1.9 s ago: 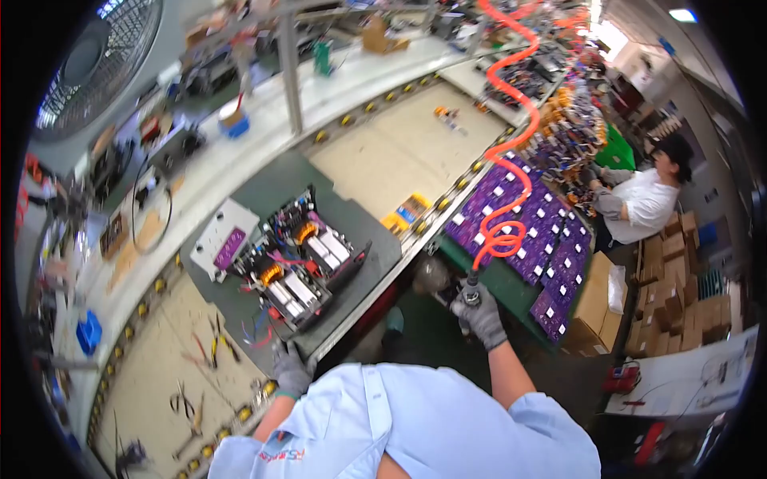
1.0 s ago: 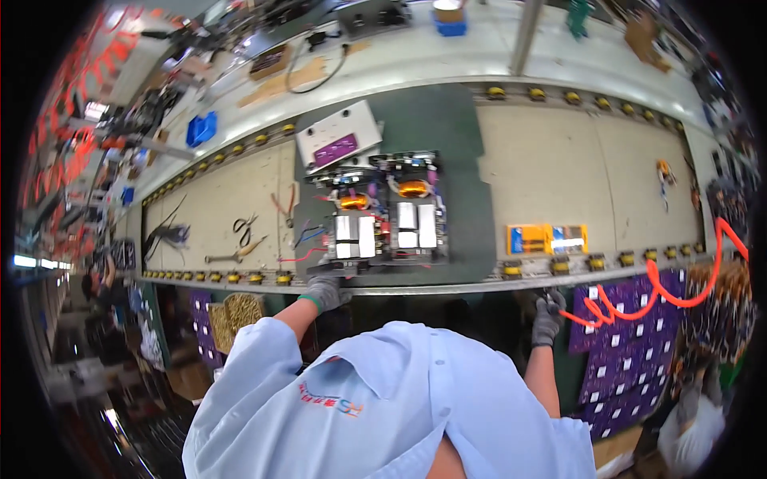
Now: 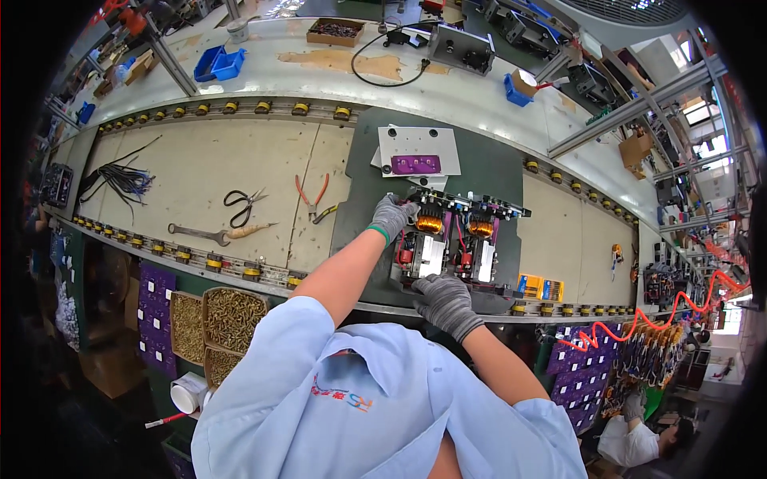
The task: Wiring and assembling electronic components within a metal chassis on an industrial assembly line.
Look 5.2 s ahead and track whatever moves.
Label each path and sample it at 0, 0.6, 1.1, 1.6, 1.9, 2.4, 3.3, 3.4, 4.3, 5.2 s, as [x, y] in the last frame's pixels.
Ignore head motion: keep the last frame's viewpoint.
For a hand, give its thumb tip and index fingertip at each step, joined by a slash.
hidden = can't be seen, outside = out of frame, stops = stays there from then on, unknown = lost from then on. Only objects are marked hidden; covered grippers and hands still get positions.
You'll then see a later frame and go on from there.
black electronic chassis with copper coil and wires: [479, 245] [479, 245] [479, 245] [479, 245] [479, 245] [479, 245] [508, 259] [505, 259] [487, 254] [507, 263]
left hand: [411, 206]/[403, 202] [380, 215]/[373, 213] [329, 217]/[325, 207] [395, 283]/[397, 266] [406, 306]/[400, 282] [421, 305]/[423, 274] [466, 281]/[454, 278] [482, 269]/[462, 257] [444, 212]/[443, 214] [463, 183]/[448, 185]
right hand: [419, 305]/[420, 288] [412, 295]/[415, 292] [412, 286]/[420, 275] [440, 284]/[447, 281] [454, 307]/[456, 306] [458, 316]/[455, 319] [506, 301]/[501, 298] [503, 301]/[499, 298] [497, 303]/[496, 297] [494, 292]/[495, 278]

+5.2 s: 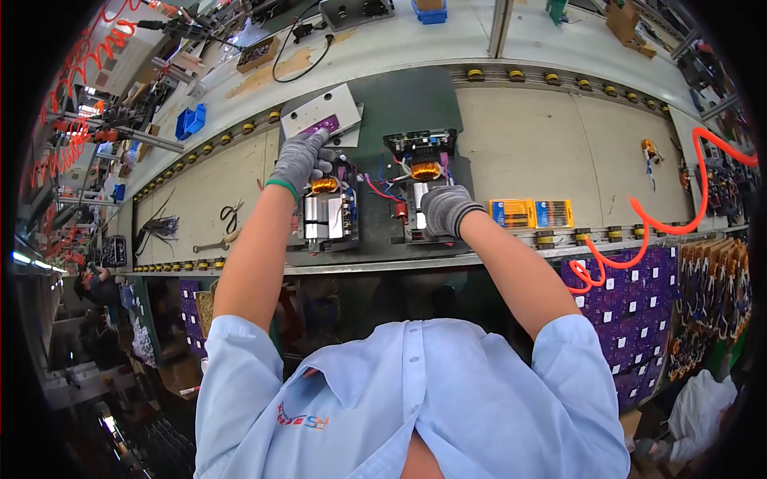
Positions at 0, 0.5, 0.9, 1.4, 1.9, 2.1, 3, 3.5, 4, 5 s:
silver metal plate with purple circuit board: [321, 117] [321, 117] [321, 117] [323, 110] [263, 166] [255, 181] [262, 193] [269, 188] [277, 186] [310, 203]
left hand: [325, 131]/[326, 138] [268, 203]/[274, 206] [273, 175]/[278, 181] [301, 124]/[303, 122] [216, 174]/[256, 171] [235, 180]/[254, 174] [245, 191]/[261, 185] [260, 195]/[269, 175] [264, 193]/[273, 176] [291, 217]/[304, 207]
right hand: [430, 229]/[436, 212] [473, 204]/[470, 204] [494, 290]/[498, 292] [380, 283]/[392, 277] [261, 173]/[281, 156] [263, 189]/[285, 168] [328, 207]/[330, 200] [319, 219]/[316, 198] [316, 207]/[327, 192] [369, 278]/[381, 276]

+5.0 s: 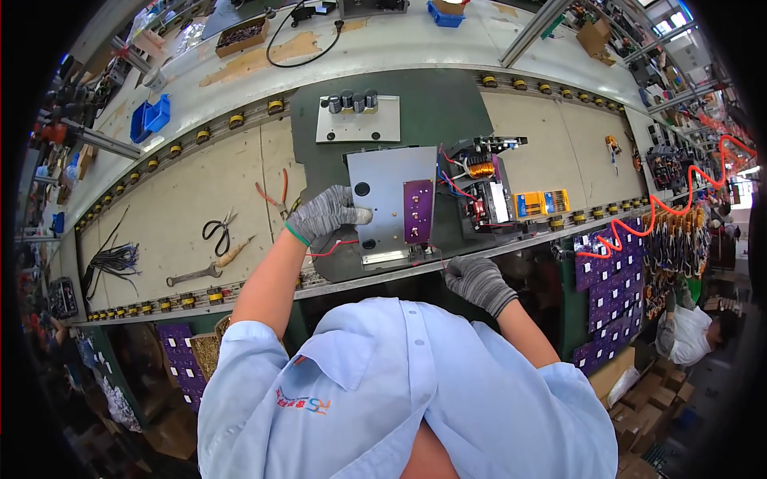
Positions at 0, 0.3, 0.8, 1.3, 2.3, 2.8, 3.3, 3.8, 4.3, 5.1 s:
black electronic chassis with copper coil and wires: [405, 249] [405, 249] [394, 205] [391, 210] [392, 213] [390, 214] [391, 217] [391, 210] [392, 198] [397, 208]
silver metal plate with purple circuit board: [393, 204] [405, 214] [392, 206] [390, 212] [393, 216] [390, 217] [390, 222] [388, 210] [390, 199] [395, 209]
left hand: [370, 221]/[376, 209] [378, 236]/[381, 221] [397, 156]/[390, 145] [403, 138]/[385, 133] [405, 143]/[391, 140] [398, 151]/[388, 151] [399, 159]/[392, 152] [397, 147]/[391, 139] [347, 184]/[347, 188] [365, 180]/[359, 189]
right hand: [449, 277]/[455, 273] [446, 196]/[455, 164] [423, 156]/[418, 162] [393, 162]/[394, 164] [392, 169]/[395, 172] [390, 170]/[395, 173] [391, 172]/[392, 174] [400, 236]/[404, 208] [407, 257]/[405, 252] [346, 149]/[359, 146]

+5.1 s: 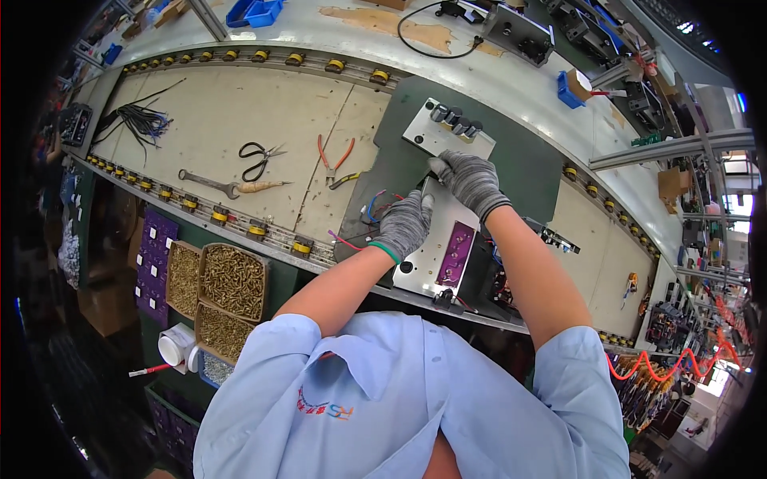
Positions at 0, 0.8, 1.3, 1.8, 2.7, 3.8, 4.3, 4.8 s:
left hand: [427, 200]/[415, 203] [427, 206]/[406, 190] [429, 214]/[404, 196] [366, 266]/[358, 255] [394, 220]/[402, 231] [394, 233]/[401, 225] [400, 263]/[406, 266] [402, 259]/[406, 255]
right hand: [431, 165]/[441, 168] [485, 228]/[492, 225] [460, 232]/[459, 237] [411, 301]/[412, 276] [401, 237]/[397, 217] [375, 249]/[381, 236] [398, 249]/[401, 240] [409, 254]/[416, 252]

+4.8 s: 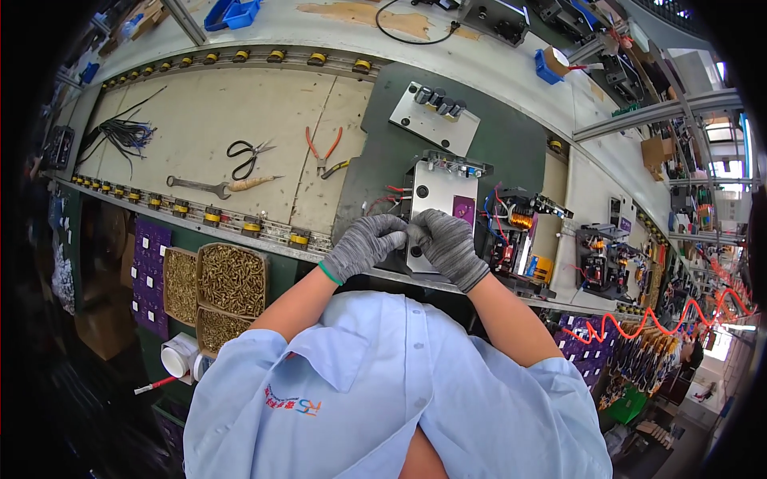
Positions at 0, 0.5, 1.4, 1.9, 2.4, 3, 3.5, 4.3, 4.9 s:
left hand: [402, 237]/[406, 233] [395, 253]/[396, 247] [406, 258]/[410, 255] [407, 259]/[413, 258] [404, 263]/[408, 254] [402, 256]/[402, 248] [389, 257]/[388, 248] [401, 255]/[403, 247] [419, 236]/[397, 232]
right hand: [409, 230]/[415, 228] [425, 256]/[435, 234] [422, 264]/[434, 230] [421, 265]/[437, 231] [419, 264]/[436, 230] [417, 262]/[434, 232] [409, 261]/[424, 228] [414, 258]/[422, 242] [450, 246]/[462, 246]

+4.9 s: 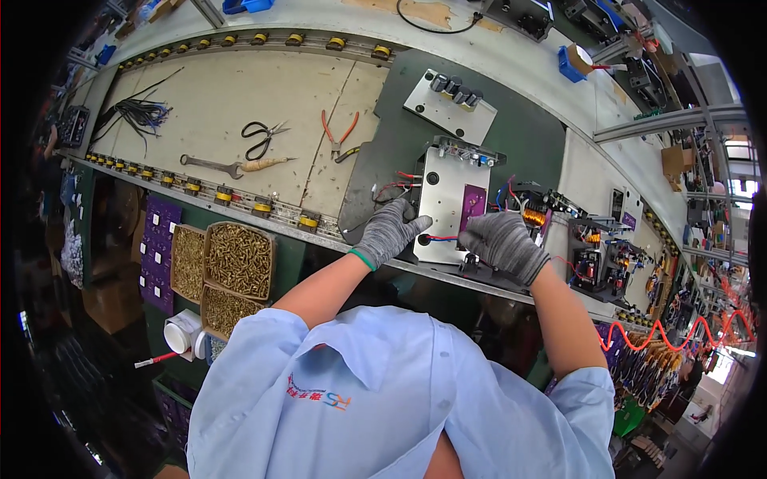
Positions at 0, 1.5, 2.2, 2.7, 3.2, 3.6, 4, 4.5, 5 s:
black electronic chassis with copper coil and wires: [453, 208] [451, 207] [451, 215] [441, 198] [443, 196] [436, 191] stops
silver metal plate with purple circuit board: [453, 210] [450, 209] [451, 216] [440, 200] [443, 197] [436, 192] stops
left hand: [428, 225]/[406, 220] [356, 197]/[385, 212] [419, 179]/[422, 185] [389, 132]/[397, 150] [383, 129]/[396, 143] [381, 131]/[401, 140] [423, 157]/[430, 172] [411, 156]/[410, 165] [390, 166]/[397, 167]
right hand: [459, 237]/[471, 238] [428, 261]/[431, 255] [429, 275]/[434, 262] [402, 252]/[408, 246] [408, 254]/[414, 246] [417, 251]/[419, 232] [426, 181]/[437, 164] [430, 203]/[438, 187] [425, 213]/[434, 189]

